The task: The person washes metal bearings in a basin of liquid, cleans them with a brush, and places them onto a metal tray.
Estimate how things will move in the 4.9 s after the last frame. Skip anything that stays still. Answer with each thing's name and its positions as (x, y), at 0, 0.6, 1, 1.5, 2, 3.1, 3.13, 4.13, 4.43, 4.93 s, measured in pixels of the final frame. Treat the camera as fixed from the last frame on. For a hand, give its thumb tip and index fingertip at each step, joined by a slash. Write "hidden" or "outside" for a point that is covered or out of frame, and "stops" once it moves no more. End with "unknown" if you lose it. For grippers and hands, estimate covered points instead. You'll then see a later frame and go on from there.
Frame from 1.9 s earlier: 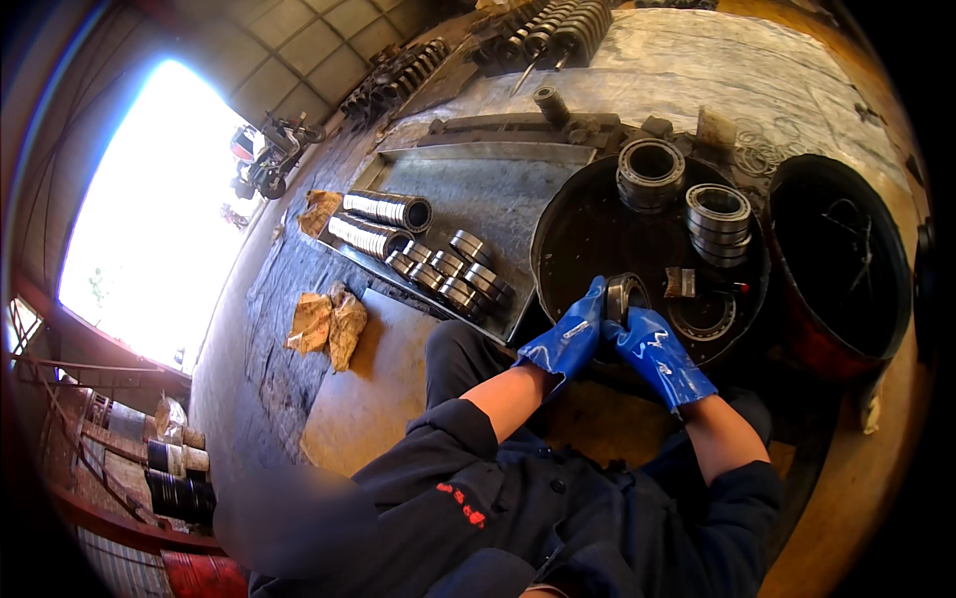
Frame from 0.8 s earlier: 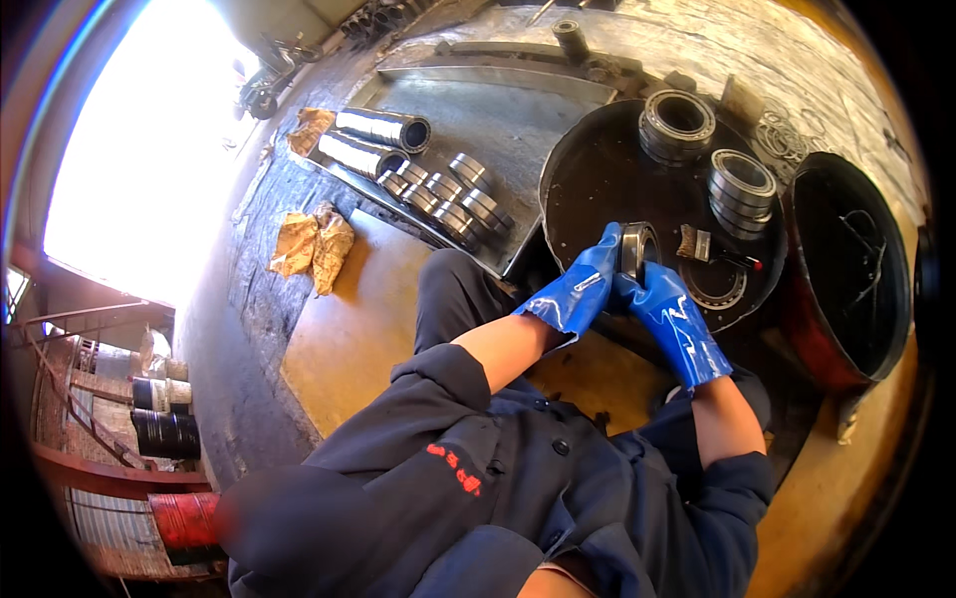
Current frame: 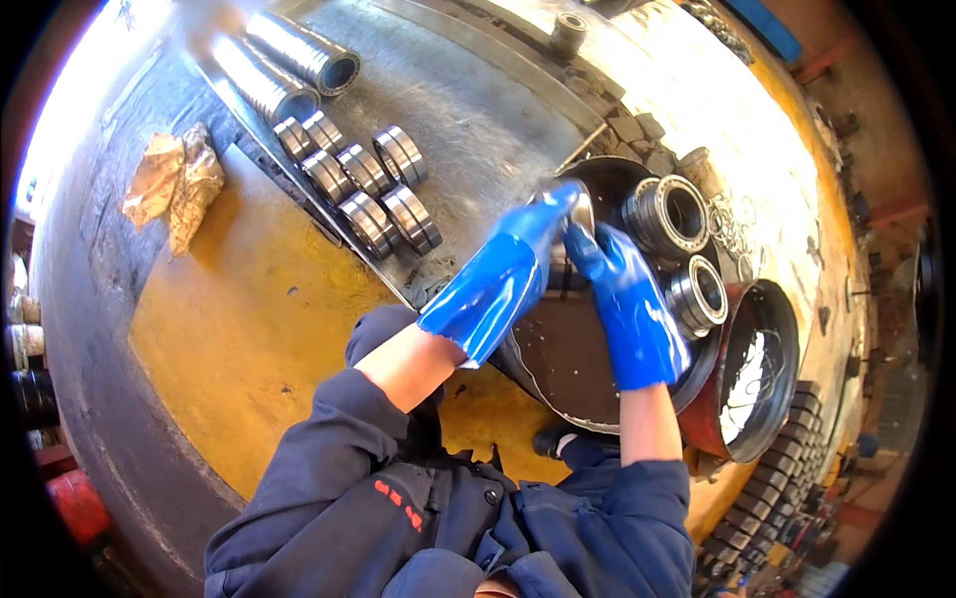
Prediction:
steel roller bearing: (572, 214) (446, 199) (434, 185) (419, 167) stops
steel roller bearing: (702, 292) (702, 292) (702, 292) (702, 292) (702, 291) (606, 325) (602, 327) (563, 307) (561, 304) (556, 302)
left hand: (567, 195)/(581, 210) (442, 175)/(466, 180) (444, 170)/(444, 169) (553, 178)/(564, 183) (584, 309)/(582, 310) (605, 279)/(600, 302) (603, 282)/(598, 303) (561, 319)/(539, 279) stops
right hand: (569, 230)/(565, 234) (459, 187)/(465, 193) (442, 176)/(440, 179) (547, 326)/(543, 326) (678, 303)/(705, 282) (607, 326)/(591, 316) (602, 327)/(586, 316) (517, 343)/(514, 322) (513, 328)/(510, 310) (517, 312)/(516, 302)

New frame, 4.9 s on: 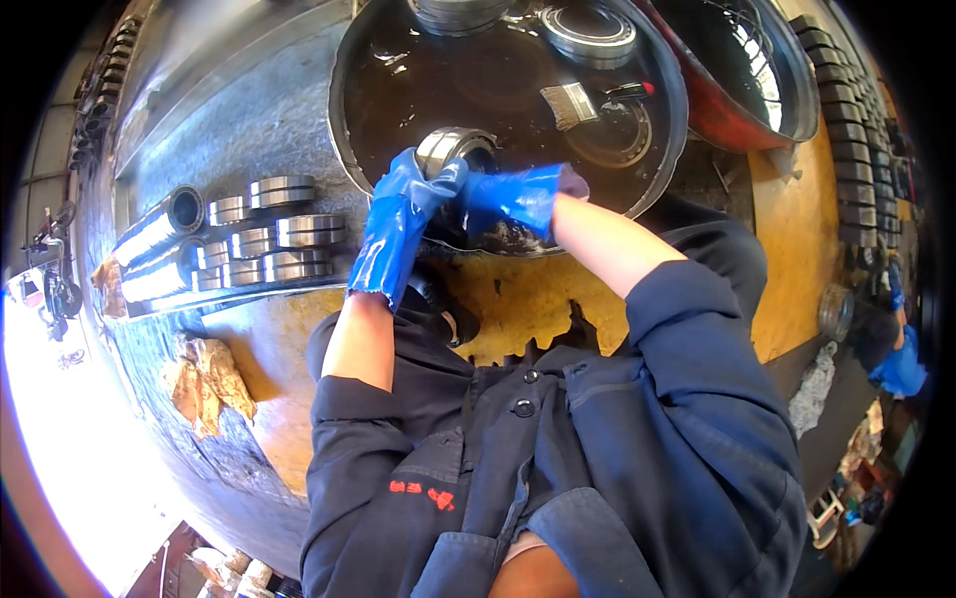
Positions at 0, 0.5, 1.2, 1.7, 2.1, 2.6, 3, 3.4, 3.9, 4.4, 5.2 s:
right hand: (448, 196)/(441, 188) (442, 207)/(431, 199) (446, 215)/(435, 211) (452, 209)/(444, 201) (435, 197)/(434, 187) (430, 201)/(423, 190) (455, 225)/(449, 218) (473, 208)/(465, 201) (453, 211)/(449, 205) (429, 199)/(419, 181) (447, 208)/(435, 204)

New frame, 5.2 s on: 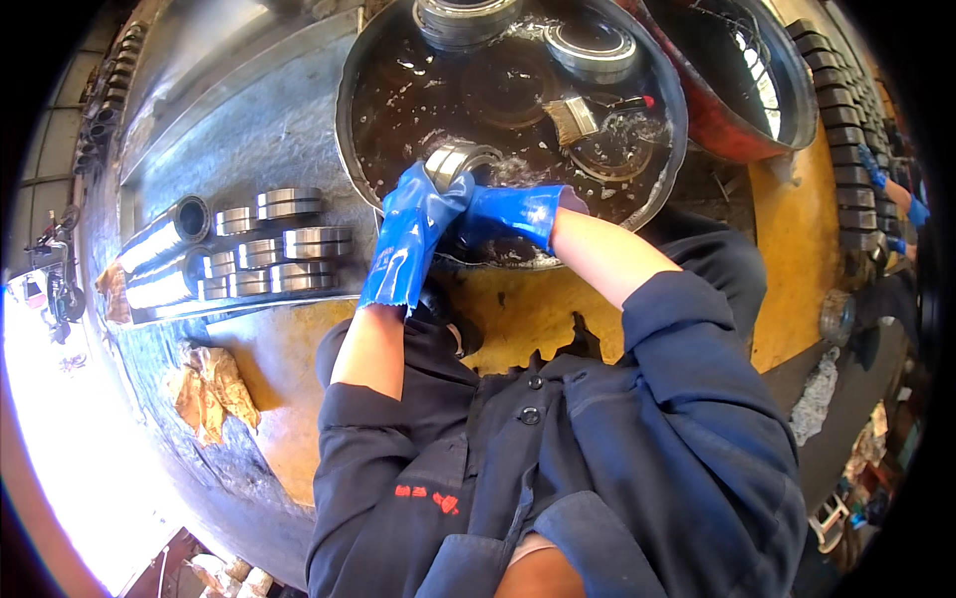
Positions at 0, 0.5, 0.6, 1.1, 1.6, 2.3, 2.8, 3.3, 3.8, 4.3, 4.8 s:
steel roller bearing: (462, 170) (453, 175) (453, 173) (449, 175) (458, 173) (467, 170) (463, 173) (449, 180) (441, 178) (441, 179) (452, 178)
left hand: (467, 178)/(429, 176) (458, 180)/(421, 181) (462, 180)/(424, 177) (450, 185)/(413, 182) (466, 178)/(426, 173) (461, 180)/(421, 176) (490, 154)/(453, 156) (477, 198)/(432, 193) (462, 190)/(406, 189) (452, 183)/(408, 179) (463, 183)/(444, 179)
right hand: (451, 223)/(439, 219) (449, 235)/(442, 232) (442, 219)/(431, 213) (439, 230)/(429, 224) (444, 223)/(439, 222) (437, 210)/(426, 200) (452, 211)/(444, 202) (535, 232)/(520, 209) (513, 234)/(509, 225) (478, 209)/(471, 203) (484, 199)/(469, 210)

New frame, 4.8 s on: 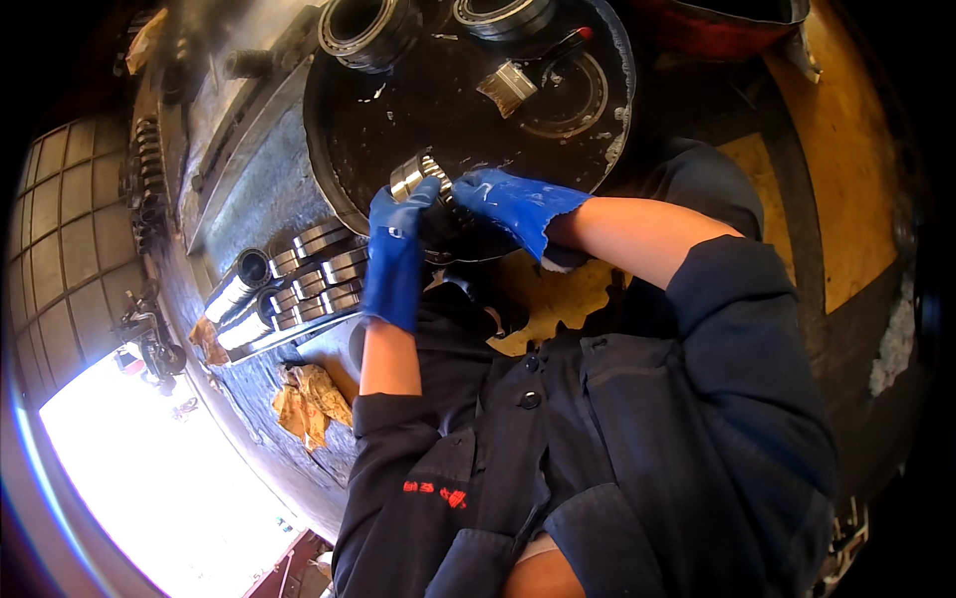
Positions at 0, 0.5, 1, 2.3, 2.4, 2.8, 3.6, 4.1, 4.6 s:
steel roller bearing: (423, 184) (429, 185) (429, 186) (433, 190) (438, 181) (428, 185) (453, 169) (449, 158) (425, 176)
left hand: (434, 185)/(424, 183) (426, 179)/(433, 175) (429, 171)/(440, 173) (418, 201)/(391, 185) (423, 193)/(398, 176) (421, 196)/(390, 181) (435, 190)/(403, 176) (434, 184)/(404, 169) (420, 194)/(397, 178)
right hand: (452, 197)/(449, 207) (457, 186)/(450, 200) (453, 189)/(458, 194) (421, 175)/(426, 174) (439, 174)/(441, 172) (410, 180)/(422, 168) (458, 186)/(465, 150) (450, 183)/(455, 152) (431, 187)/(446, 153)

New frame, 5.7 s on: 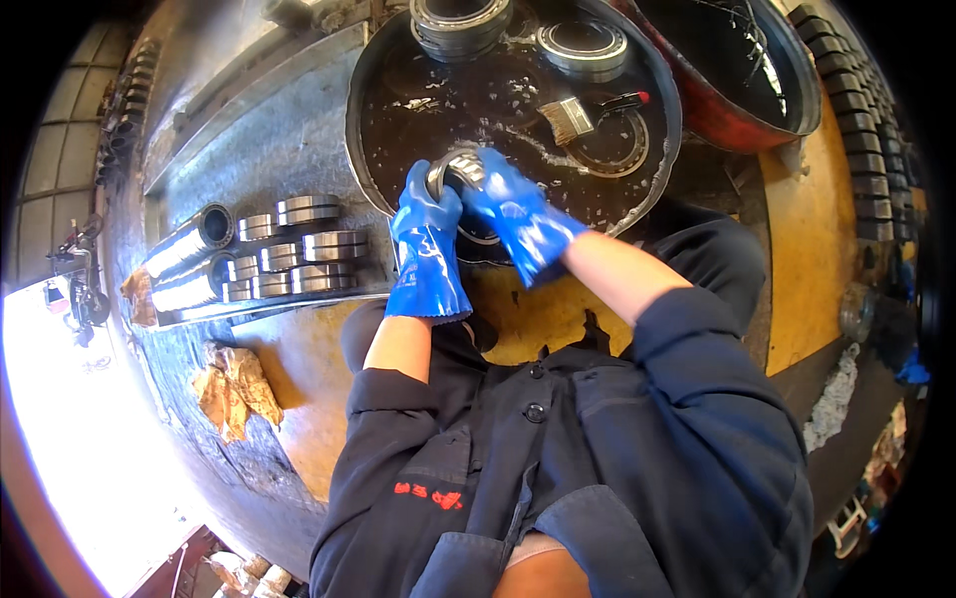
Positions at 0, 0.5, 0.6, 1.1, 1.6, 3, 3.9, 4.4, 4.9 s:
right hand: (462, 195)/(483, 168) (455, 185)/(478, 157) (469, 211)/(500, 171) (466, 203)/(492, 167) (465, 199)/(485, 161) (452, 174)/(461, 160) (469, 205)/(493, 159) (466, 210)/(489, 171) (496, 234)/(515, 204)

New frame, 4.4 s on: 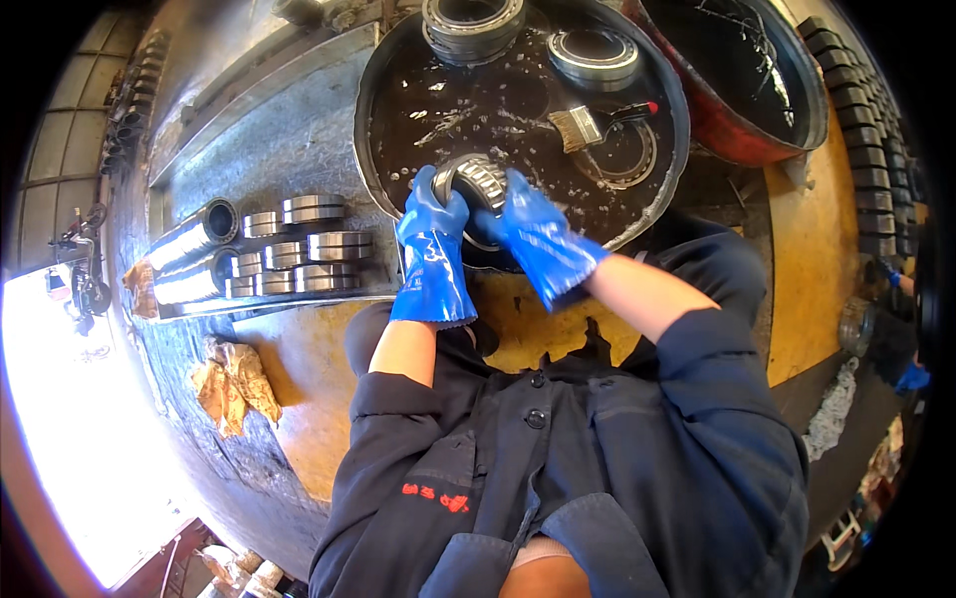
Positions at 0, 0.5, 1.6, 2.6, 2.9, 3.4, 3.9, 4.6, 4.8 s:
steel roller bearing: (471, 181) (477, 195) (474, 200) (466, 179) (475, 174) (493, 185) (469, 194) (430, 205) (469, 190)
paintbrush with red-tipped handle: (599, 123) (599, 123) (599, 123) (599, 123) (599, 123) (591, 138) (541, 150) (478, 185) (526, 145)
left hand: (453, 194)/(429, 171) (452, 190)/(428, 169) (475, 191)/(443, 158) (495, 190)/(444, 172) (497, 198)/(446, 166) (500, 216)/(470, 164) (476, 228)/(444, 186) (468, 234)/(438, 190) (481, 219)/(451, 168)
right hand: (476, 215)/(500, 177) (505, 240)/(524, 211) (501, 240)/(496, 225) (518, 181)/(532, 184) (615, 119)/(607, 115) (585, 134)/(578, 145) (528, 152)/(531, 172) (470, 183)/(460, 180) (515, 145)/(508, 157)

